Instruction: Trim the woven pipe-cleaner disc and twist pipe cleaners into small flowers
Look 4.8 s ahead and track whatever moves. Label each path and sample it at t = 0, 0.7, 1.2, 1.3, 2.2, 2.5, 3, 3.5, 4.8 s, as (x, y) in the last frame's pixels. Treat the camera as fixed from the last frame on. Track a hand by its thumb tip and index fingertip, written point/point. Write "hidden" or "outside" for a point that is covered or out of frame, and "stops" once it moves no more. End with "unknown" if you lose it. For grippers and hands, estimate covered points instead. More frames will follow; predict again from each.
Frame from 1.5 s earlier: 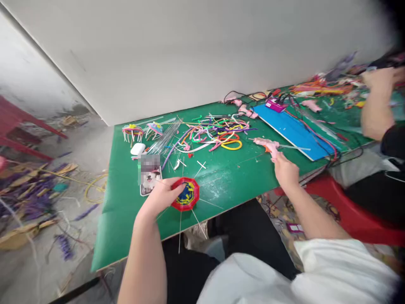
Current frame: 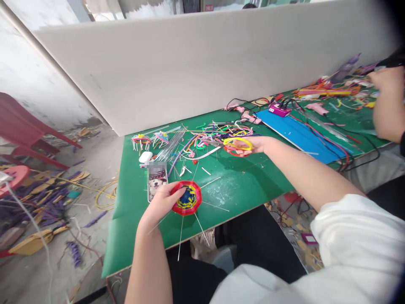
red, yellow and blue woven pipe-cleaner disc: (187, 198) (179, 185) (165, 178) (169, 179) (183, 182) stops
scissors with red and yellow handles: (232, 144) (229, 143) (220, 180) (218, 181) (211, 180) stops
left hand: (187, 188)/(188, 191) (176, 178)/(177, 176) (170, 176)/(165, 171) (173, 176)/(167, 172) (187, 180)/(180, 173) (189, 180)/(183, 174) (188, 181)/(184, 174) stops
right hand: (230, 142)/(229, 151) (240, 131)/(225, 161) (220, 194)/(221, 174) (217, 197)/(220, 175) (212, 191)/(220, 177) (212, 189)/(222, 178) (212, 187)/(220, 177) (212, 188)/(220, 178) (213, 193)/(223, 177)

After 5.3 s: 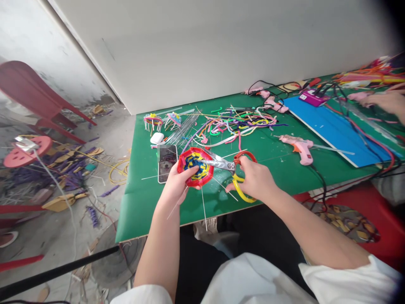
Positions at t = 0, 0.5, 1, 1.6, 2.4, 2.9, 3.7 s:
left hand: (200, 167)/(195, 158) (203, 168)/(187, 146) (202, 170)/(187, 147) (200, 174)/(187, 147) (197, 174)/(184, 147) (199, 174)/(186, 148) (199, 174)/(188, 148)
right hand: (225, 182)/(238, 168) (229, 167)/(226, 177) (229, 165)/(226, 178) (227, 168)/(227, 179) (226, 168)/(223, 173) (226, 168)/(224, 173) (224, 176)/(227, 179)

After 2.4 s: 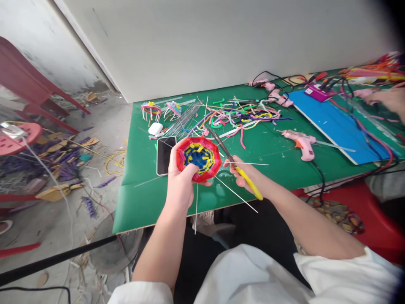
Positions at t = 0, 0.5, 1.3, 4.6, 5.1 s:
red, yellow and blue woven pipe-cleaner disc: (199, 160) (200, 159) (200, 159) (240, 170) (238, 168)
left hand: (200, 166)/(186, 138) (201, 167)/(188, 138) (202, 166)/(190, 139) (244, 173)/(234, 154) (243, 172)/(233, 158)

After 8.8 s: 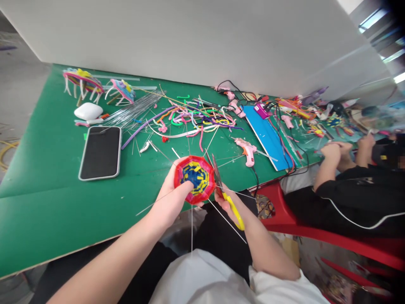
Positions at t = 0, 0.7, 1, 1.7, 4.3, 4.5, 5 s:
red, yellow and blue woven pipe-cleaner disc: (194, 180) (194, 180) (193, 181) (190, 177) (139, 157) (143, 155) (160, 159)
scissors with red and yellow handles: (222, 191) (221, 191) hidden hidden hidden (231, 180) (236, 153)
left hand: (195, 183)/(184, 157) (195, 184)/(183, 158) (193, 184)/(182, 159) (190, 179)/(187, 162) (132, 154)/(140, 147) (135, 154)/(143, 148) (155, 157)/(159, 149)
right hand: (215, 183)/(216, 193) (214, 198)/(214, 195) unknown

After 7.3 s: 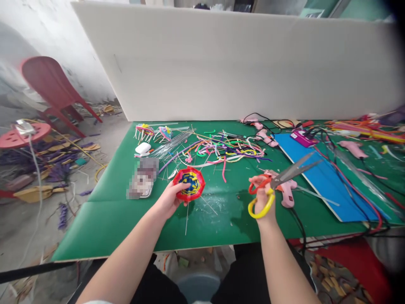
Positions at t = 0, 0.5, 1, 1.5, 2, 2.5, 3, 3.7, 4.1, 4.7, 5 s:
red, yellow and blue woven pipe-cleaner disc: (189, 183) (191, 184) (192, 185) (192, 185) (191, 186) (184, 184) (179, 188) (187, 191) stops
scissors with red and yellow handles: (273, 184) (270, 185) (268, 182) (284, 191) (268, 183) (251, 191) (230, 202) (227, 204) (226, 205) (224, 207) (223, 208)
left hand: (191, 184)/(190, 180) (193, 185)/(192, 181) (197, 189)/(194, 184) (197, 190)/(194, 185) (196, 190)/(194, 183) (187, 186)/(187, 178) (182, 189)/(176, 170) (191, 196)/(185, 177) (192, 196)/(186, 178) (191, 197)/(189, 192) (191, 198)/(189, 194)
right hand: (259, 187)/(255, 180) (244, 183)/(250, 173) (245, 186)/(254, 169) (260, 182)/(272, 169) (266, 187)/(245, 190) (230, 199)/(235, 183) (226, 204)/(225, 185) (225, 207)/(227, 199) (223, 206)/(227, 202) (219, 209)/(225, 206) (219, 209)/(225, 207)

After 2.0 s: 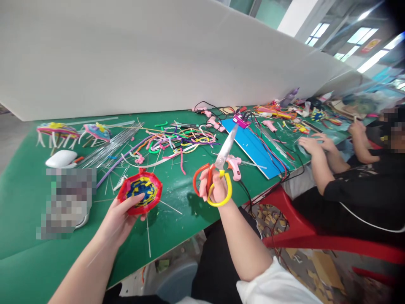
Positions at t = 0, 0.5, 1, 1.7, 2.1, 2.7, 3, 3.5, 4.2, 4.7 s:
red, yellow and blue woven pipe-cleaner disc: (140, 193) (127, 195) (115, 206) (130, 204) (132, 203) (130, 205) (130, 206) (128, 205) stops
scissors with red and yellow handles: (218, 167) (205, 179) (189, 196) (186, 198) (185, 200) (183, 203) (183, 204) (179, 204) stops
left hand: (147, 196)/(145, 188) (130, 197)/(132, 186) (117, 206)/(109, 182) (135, 209)/(127, 187) (136, 208)/(129, 187) (136, 211)/(134, 205) (136, 212)/(133, 207) (134, 209)/(132, 200) (134, 210)/(131, 206) (134, 210)/(130, 205)
right hand: (216, 172)/(201, 179) (189, 193)/(191, 175) (187, 198)/(182, 180) (185, 202)/(185, 194) (183, 202)/(185, 197) (179, 207)/(184, 202) (179, 207)/(184, 203) (164, 221)/(184, 201) (164, 223)/(182, 199) (167, 215)/(183, 200)

